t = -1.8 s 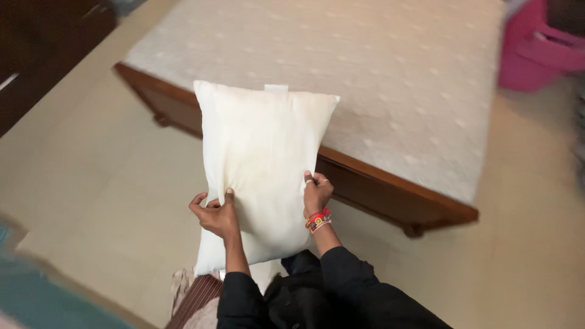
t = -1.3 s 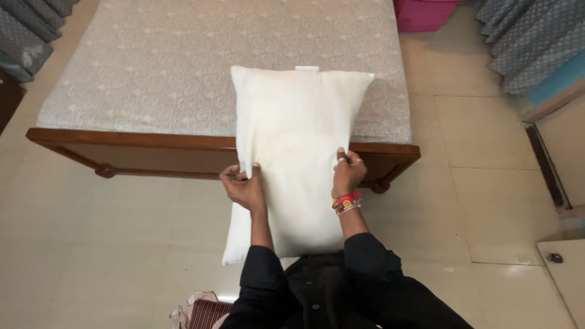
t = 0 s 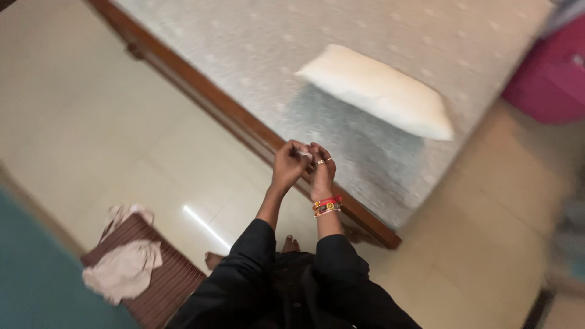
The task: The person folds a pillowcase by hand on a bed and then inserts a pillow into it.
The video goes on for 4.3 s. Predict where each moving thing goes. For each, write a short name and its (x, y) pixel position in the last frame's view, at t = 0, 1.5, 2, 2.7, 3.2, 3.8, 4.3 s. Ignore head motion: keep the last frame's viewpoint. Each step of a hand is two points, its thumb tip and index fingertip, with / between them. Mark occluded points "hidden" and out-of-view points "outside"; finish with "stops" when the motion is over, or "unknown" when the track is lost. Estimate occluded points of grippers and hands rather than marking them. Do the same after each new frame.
pale pink patterned pillowcase: (123, 270) (123, 270) (123, 270) (123, 270) outside outside outside
left hand: (310, 154)/(307, 151) outside outside outside outside outside outside
right hand: (315, 150)/(312, 144) outside outside outside outside outside outside

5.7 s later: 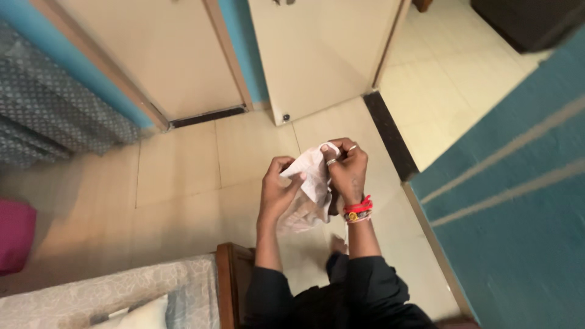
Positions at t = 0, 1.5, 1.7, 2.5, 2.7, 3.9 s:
pale pink patterned pillowcase: (308, 187) (119, 137) (83, 134) (2, 193) outside outside
left hand: (301, 174)/(290, 159) (72, 100)/(64, 104) (36, 86)/(13, 86) outside outside outside
right hand: (323, 148)/(325, 148) (52, 36)/(51, 34) (7, 34)/(6, 31) outside outside outside

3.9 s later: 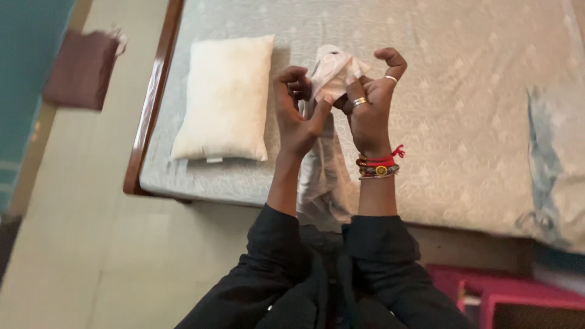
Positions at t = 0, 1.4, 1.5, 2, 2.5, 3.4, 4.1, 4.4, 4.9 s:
pale pink patterned pillowcase: (327, 137) (333, 157) (330, 151) outside (322, 58) (326, 109) (328, 107) (323, 112) (319, 99)
left hand: (328, 97)/(301, 73) (338, 107)/(326, 65) (332, 98)/(317, 56) (316, 29)/(298, 6) (319, 102)/(320, 86) (311, 157)/(307, 150) (305, 142)/(294, 140) (288, 153)/(279, 148) (291, 148)/(283, 144)
right hand: (351, 76)/(374, 53) (327, 123)/(324, 113) (330, 99)/(326, 101) (372, 2)/outside (332, 93)/(323, 90) (361, 154)/(371, 147) (364, 128)/(367, 128) (377, 146)/(388, 141) (349, 141)/(359, 132)

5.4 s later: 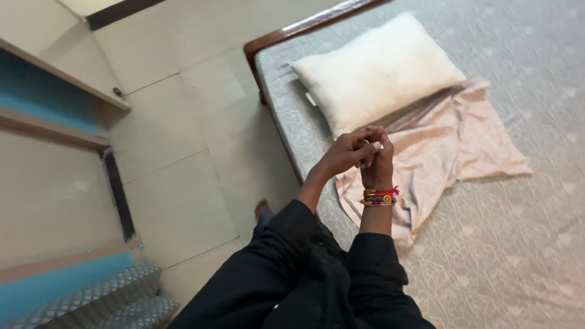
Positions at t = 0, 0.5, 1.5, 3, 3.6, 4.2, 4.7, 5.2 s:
white pillow: (379, 75) (379, 75) (379, 75) (379, 75) (386, 77) (399, 77) (393, 135) (488, 271)
left hand: (376, 147)/(379, 136) (283, 97)/(287, 91) (263, 83)/(269, 67) (345, 106)/(350, 99) (347, 100)/(346, 96) (339, 104)/(317, 85) (340, 109)/(330, 85) (448, 213)/(447, 213)
right hand: (385, 132)/(370, 128) (284, 75)/(287, 72) (252, 89)/(241, 52) (372, 115)/(383, 120) (353, 143)/(362, 154) (418, 110)/(411, 115) (447, 171)/(442, 179) outside

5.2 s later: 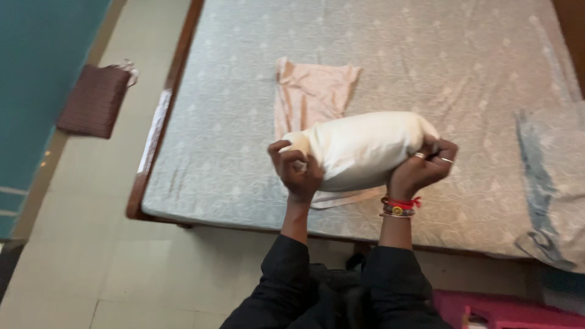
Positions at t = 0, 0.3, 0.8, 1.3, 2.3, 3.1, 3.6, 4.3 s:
white pillow: (361, 149) (481, 140) (459, 139) stops
pale pink patterned pillowcase: (315, 102) (315, 102) (315, 102) (315, 102) (331, 139) (323, 142) (329, 139) (321, 72)
left hand: (305, 156)/(301, 158) (436, 132)/(436, 135) (384, 175)/(380, 174) (348, 181)/(345, 179) (296, 174)/(293, 175) (263, 174)/(260, 178) (290, 190)/(287, 173) (288, 53)/(292, 41)
right hand: (434, 133)/(427, 146) outside/(578, 176) (474, 167)/(477, 168) (387, 172)/(387, 167) (349, 177)/(354, 176) (403, 162)/(406, 167) (377, 161)/(381, 150) (371, 13)/(373, 16)

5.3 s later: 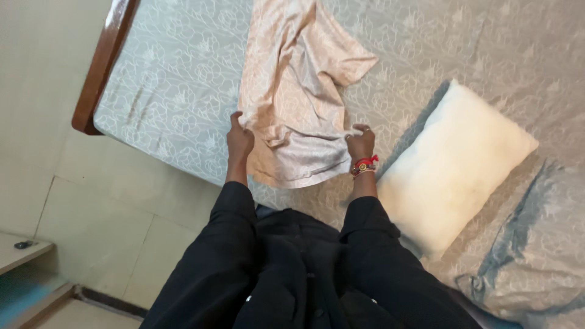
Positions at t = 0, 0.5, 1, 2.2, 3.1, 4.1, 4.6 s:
pale pink patterned pillowcase: (297, 87) (316, 26) outside (280, 120) (286, 120) (277, 120) (277, 120)
left hand: (245, 131)/(240, 114) outside outside (283, 167)/(277, 157) (282, 169)/(277, 164) (306, 194)/(304, 182) (323, 197)/(328, 183)

